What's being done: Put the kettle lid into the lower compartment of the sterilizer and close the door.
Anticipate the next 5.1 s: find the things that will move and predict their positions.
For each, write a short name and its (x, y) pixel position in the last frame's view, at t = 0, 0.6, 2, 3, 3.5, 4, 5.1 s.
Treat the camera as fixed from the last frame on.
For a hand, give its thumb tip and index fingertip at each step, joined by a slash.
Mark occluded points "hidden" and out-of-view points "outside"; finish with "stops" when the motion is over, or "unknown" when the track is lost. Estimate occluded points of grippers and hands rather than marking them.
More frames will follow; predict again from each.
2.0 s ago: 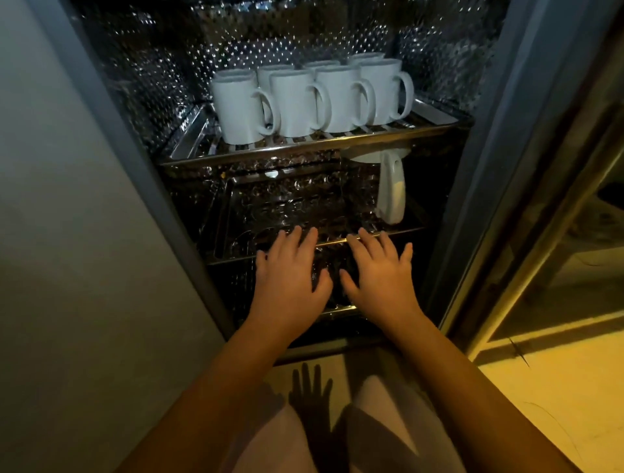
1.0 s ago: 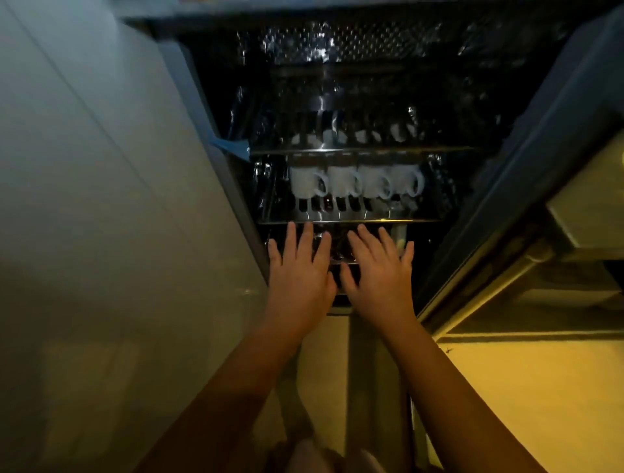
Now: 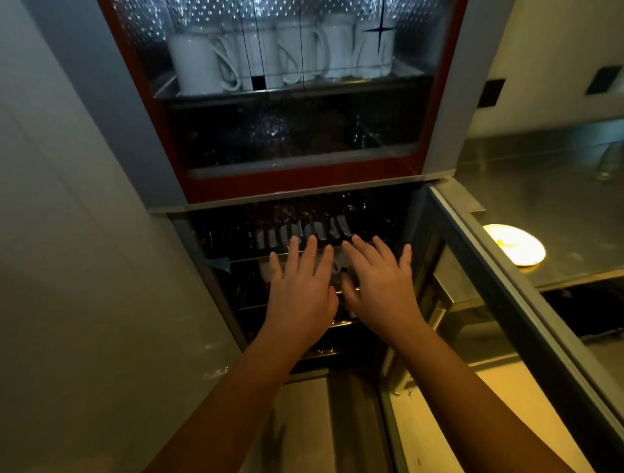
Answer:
round white kettle lid: (513, 245) (513, 245) (513, 245) (513, 245) (507, 244) (507, 246) (548, 227)
left hand: (335, 276)/(328, 232) (359, 199)/(358, 159) (532, 167)/(554, 138) (520, 186)/(541, 168) (518, 188)/(539, 174) (519, 189)/(542, 171) (536, 197)/(557, 171)
right hand: (342, 270)/(344, 233) (363, 194)/(369, 156) (540, 194)/(551, 170) (514, 244)/(515, 225) (510, 245)/(506, 234) (507, 245)/(506, 234) (545, 230)/(551, 212)

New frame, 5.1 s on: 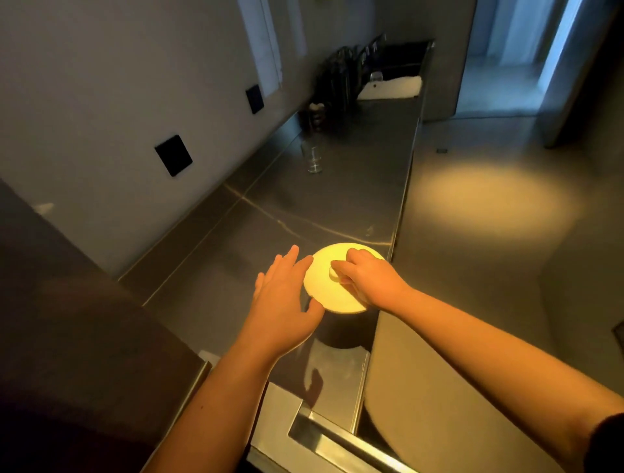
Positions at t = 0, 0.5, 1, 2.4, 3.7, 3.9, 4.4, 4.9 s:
round white kettle lid: (342, 278) (348, 247) (335, 263) hidden outside outside outside outside
left hand: (322, 290)/(312, 245) (265, 245)/(276, 244) (254, 267)/(293, 257) unknown
right hand: (343, 283)/(331, 260) (346, 242)/(331, 225) (325, 258)/(301, 231) unknown

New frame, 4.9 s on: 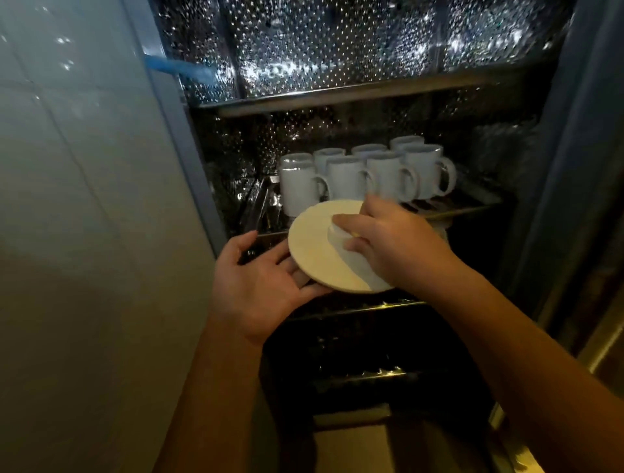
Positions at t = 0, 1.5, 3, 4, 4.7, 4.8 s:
round white kettle lid: (343, 246) (352, 282) (340, 287) (338, 285) (346, 280) (346, 280)
left hand: (272, 235)/(319, 234) (289, 287)/(313, 284) (287, 297)/(311, 290) (292, 299)/(317, 292) (340, 301)/(322, 272) (341, 296)/(324, 266)
right hand: (344, 234)/(330, 204) (352, 278)/(344, 258) (339, 284)/(340, 270) (340, 277)/(343, 268) (349, 298)/(351, 282) (351, 294)/(353, 282)

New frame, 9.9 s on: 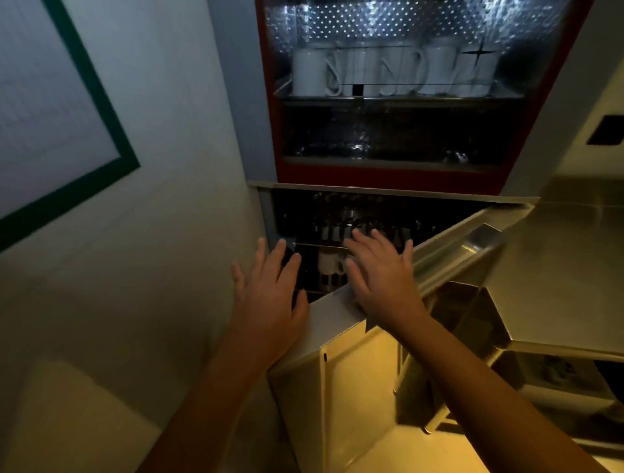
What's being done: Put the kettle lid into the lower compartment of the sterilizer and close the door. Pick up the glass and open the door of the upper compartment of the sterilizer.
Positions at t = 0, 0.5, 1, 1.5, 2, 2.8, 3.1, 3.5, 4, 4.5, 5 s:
lower sterilizer door with glass panel: (390, 346) (381, 324) (375, 313) (369, 284) (365, 268) (369, 290) stops
left hand: (303, 292)/(296, 256) (251, 258)/(238, 222) (249, 261)/(239, 245) (263, 234)/(256, 224) (267, 221)/(256, 209) (283, 241)/(275, 223) (299, 272)/(291, 253) (346, 328)/(342, 305) (408, 367)/(406, 332) outside outside
right hand: (349, 256)/(345, 231) (284, 335)/(277, 287) (278, 311)/(274, 264) (265, 264)/(264, 221) (267, 233)/(272, 202) (295, 235)/(300, 203) (317, 265)/(327, 230) (361, 318)/(378, 278) (434, 352)/(457, 309) outside outside

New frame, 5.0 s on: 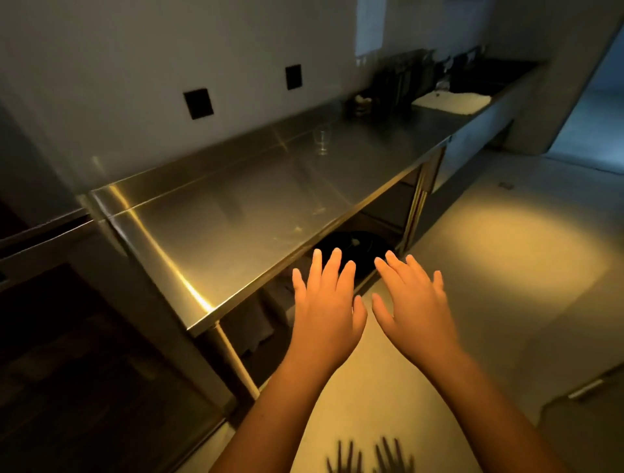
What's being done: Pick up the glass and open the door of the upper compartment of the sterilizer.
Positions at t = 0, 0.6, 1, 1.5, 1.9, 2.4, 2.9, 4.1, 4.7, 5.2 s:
left hand: (357, 291)/(351, 256) (422, 227)/(421, 203) (429, 163)/(431, 145) (484, 135)/(488, 117) (530, 116)/(527, 106) (526, 100)/(526, 89) (520, 82)/(520, 73) (510, 63)/(508, 56) (469, 66)/(463, 59) (454, 75)/(446, 69)
right hand: (369, 284)/(374, 244) (439, 246)/(446, 223) (446, 164)/(454, 144) (484, 152)/(494, 144) (530, 129)/(539, 123) (528, 109)/(535, 103) (525, 91)/(532, 81) (515, 65)/(516, 56) (473, 67)/(468, 60) (456, 75)/(449, 70)

